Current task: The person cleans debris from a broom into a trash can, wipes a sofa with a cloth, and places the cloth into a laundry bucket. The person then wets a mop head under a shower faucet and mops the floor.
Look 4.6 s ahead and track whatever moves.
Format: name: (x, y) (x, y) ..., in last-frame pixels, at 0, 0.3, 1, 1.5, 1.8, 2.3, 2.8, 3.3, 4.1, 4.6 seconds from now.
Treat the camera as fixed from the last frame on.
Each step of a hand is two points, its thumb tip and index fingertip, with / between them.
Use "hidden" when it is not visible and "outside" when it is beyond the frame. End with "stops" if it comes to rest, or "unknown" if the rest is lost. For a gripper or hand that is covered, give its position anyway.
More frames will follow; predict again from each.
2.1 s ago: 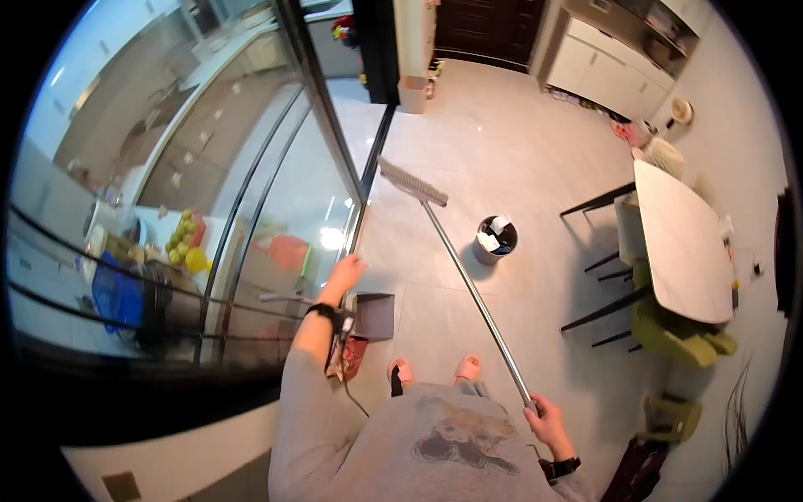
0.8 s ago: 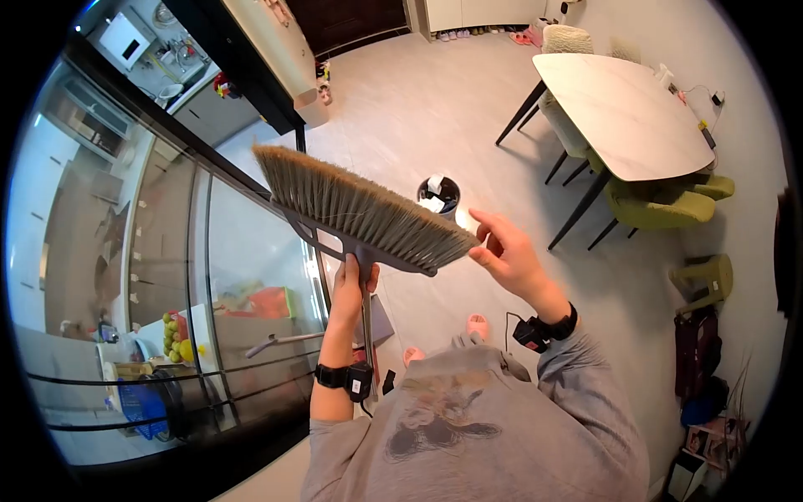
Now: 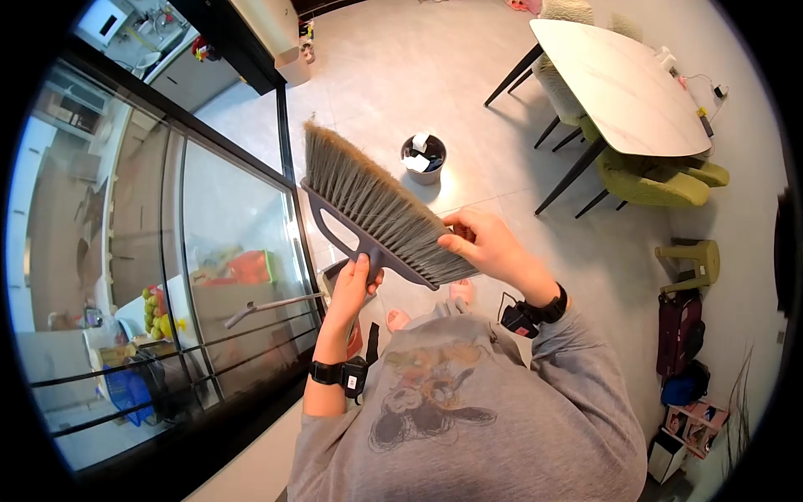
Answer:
grey broom with metal handle: (373, 247) (369, 252) (366, 256) (362, 258) (356, 255) (383, 263) (407, 269) (431, 267) (459, 245) (429, 202)
left hand: (363, 252)/(377, 273) (357, 254)/(374, 276) (354, 259)/(371, 277) (350, 260)/(370, 279) (345, 259)/(365, 276) (373, 270)/(384, 290) (399, 278)/(407, 299) (421, 273)/(425, 297) (453, 251)/(452, 273) (419, 206)/(423, 229)
right hand: (446, 237)/(449, 233) (490, 214)/(494, 219) (477, 259)/(477, 258) (469, 265)/(466, 266) (528, 211)/(528, 219) (438, 218)/(430, 212) (454, 183)/(455, 183) (474, 174)/(470, 167) (484, 131)/(488, 132) (411, 92)/(413, 96)

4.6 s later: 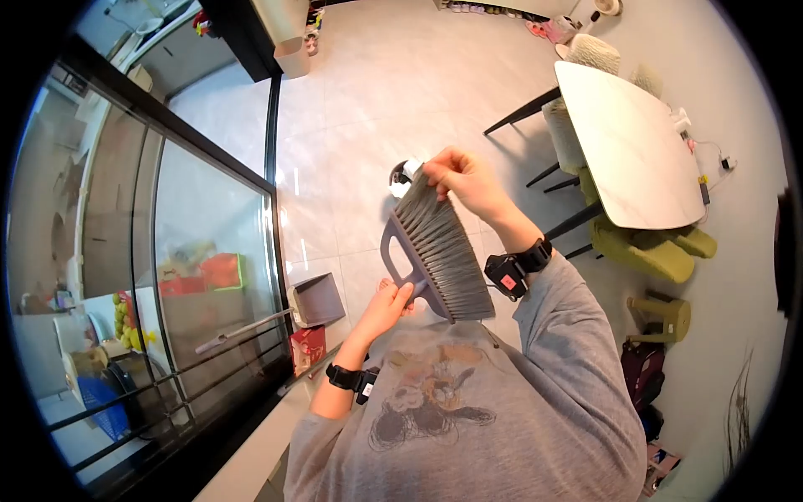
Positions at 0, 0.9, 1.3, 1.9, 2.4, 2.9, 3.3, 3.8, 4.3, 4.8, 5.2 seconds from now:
grey broom with metal handle: (420, 279) (405, 208) (374, 233) (383, 222) (388, 230) (381, 238) (376, 240) (373, 254) (378, 247) stops
left hand: (409, 285)/(409, 304) (405, 211)/(408, 232) (373, 235)/(384, 253) (379, 222)/(390, 233) (384, 230)/(387, 244) (379, 238)/(384, 251) (372, 240)/(378, 254) (371, 254)/(377, 264) (374, 248)/(379, 260) (379, 243)/(381, 255) (377, 243)/(376, 253)
right hand: (427, 168)/(428, 172) (455, 93)/(456, 99) (469, 112)/(473, 117) (404, 164)/(406, 167) (422, 165)/(423, 166) (421, 175)/(420, 169) (406, 169)/(404, 164) (388, 187)/(389, 184) (416, 170)/(416, 168) (433, 173)/(423, 165) (421, 182)/(415, 176)

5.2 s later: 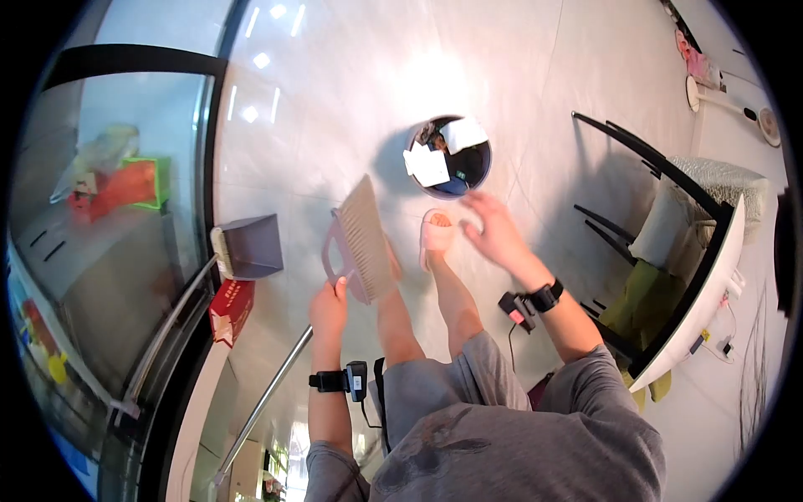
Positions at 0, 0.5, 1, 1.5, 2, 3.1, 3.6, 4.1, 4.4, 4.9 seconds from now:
grey broom with metal handle: (348, 270) (272, 323) (145, 304) (234, 256) (209, 263) (189, 316) (180, 320) (198, 291) stops
left hand: (341, 280)/(336, 286) (367, 363)/(353, 367) (398, 431)/(384, 415) (327, 478)/(314, 476) (167, 463)/(154, 454) (151, 404)/(143, 400) (139, 415)/(137, 411) (142, 409)/(131, 403) (148, 408)/(131, 413) (259, 354)/(234, 335)
right hand: (468, 224)/(464, 201) outside unknown

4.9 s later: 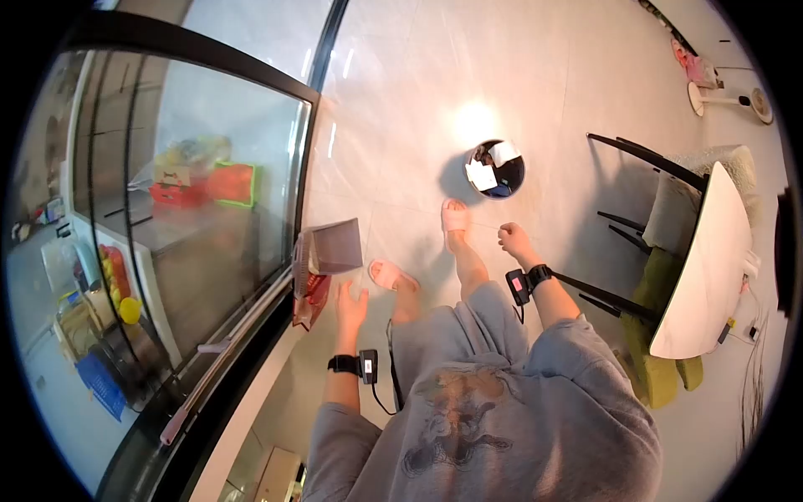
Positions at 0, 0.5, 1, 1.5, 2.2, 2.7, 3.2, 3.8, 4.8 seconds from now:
round purple trash can: (494, 169) (494, 169) (495, 168) (465, 167) (398, 202) (399, 199) (404, 193) (335, 179) (306, 206)
left hand: (365, 293)/(345, 280) (408, 247)/(401, 240) (412, 233)/(407, 227) (418, 211)/(415, 206) (406, 201)/(382, 182) (416, 218)/(396, 205) (400, 223)/(394, 209) (363, 240)/(364, 237) (354, 261)/(355, 262)
right hand: (500, 231)/(501, 228) (504, 202)/(510, 205) (503, 195)/(503, 194) (486, 194)/(484, 193) (435, 219)/(433, 207) (438, 215)/(431, 195) (441, 207)/(438, 190) (371, 174)/(368, 160) (339, 200)/(340, 186)

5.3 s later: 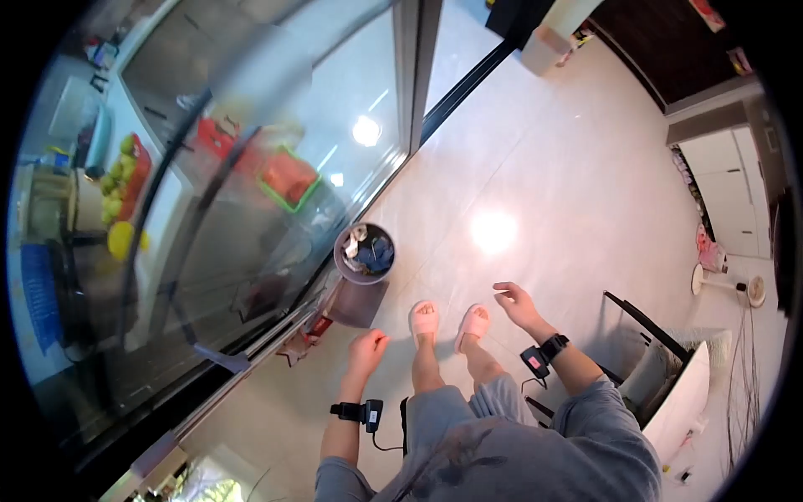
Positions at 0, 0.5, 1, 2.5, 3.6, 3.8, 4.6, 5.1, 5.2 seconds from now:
left hand: (387, 340)/(382, 341) (443, 358)/(436, 351) (598, 382)/(595, 374) outside outside outside outside outside outside
right hand: (498, 295)/(496, 287) (596, 397)/(594, 388) (596, 458)/(592, 455) outside outside outside outside outside outside

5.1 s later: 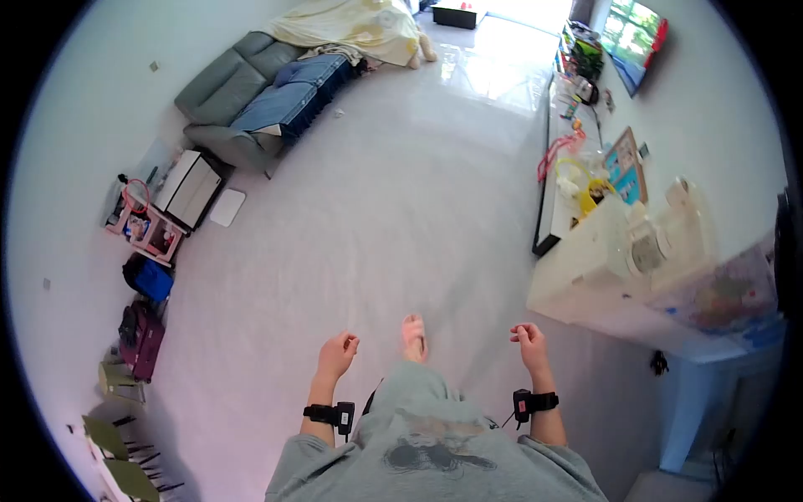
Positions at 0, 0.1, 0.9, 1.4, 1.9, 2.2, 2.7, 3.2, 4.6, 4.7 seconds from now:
left hand: (357, 339)/(354, 341) (356, 312)/(353, 315) (398, 114)/(395, 119) (385, 69)/(384, 73) (374, 44)/(373, 47) (361, 36)/(360, 39) (334, 37)/(333, 39) (328, 48)/(329, 50) (378, 95)/(379, 96) (378, 98)/(379, 99)
right hand: (520, 328)/(516, 329) (515, 291)/(510, 293) (504, 110)/(502, 114) (457, 55)/(455, 58) (430, 33)/(429, 36) (405, 21)/(405, 24) (370, 16)/(370, 18) (346, 22)/(347, 24) (367, 83)/(367, 83) (367, 85)/(366, 85)

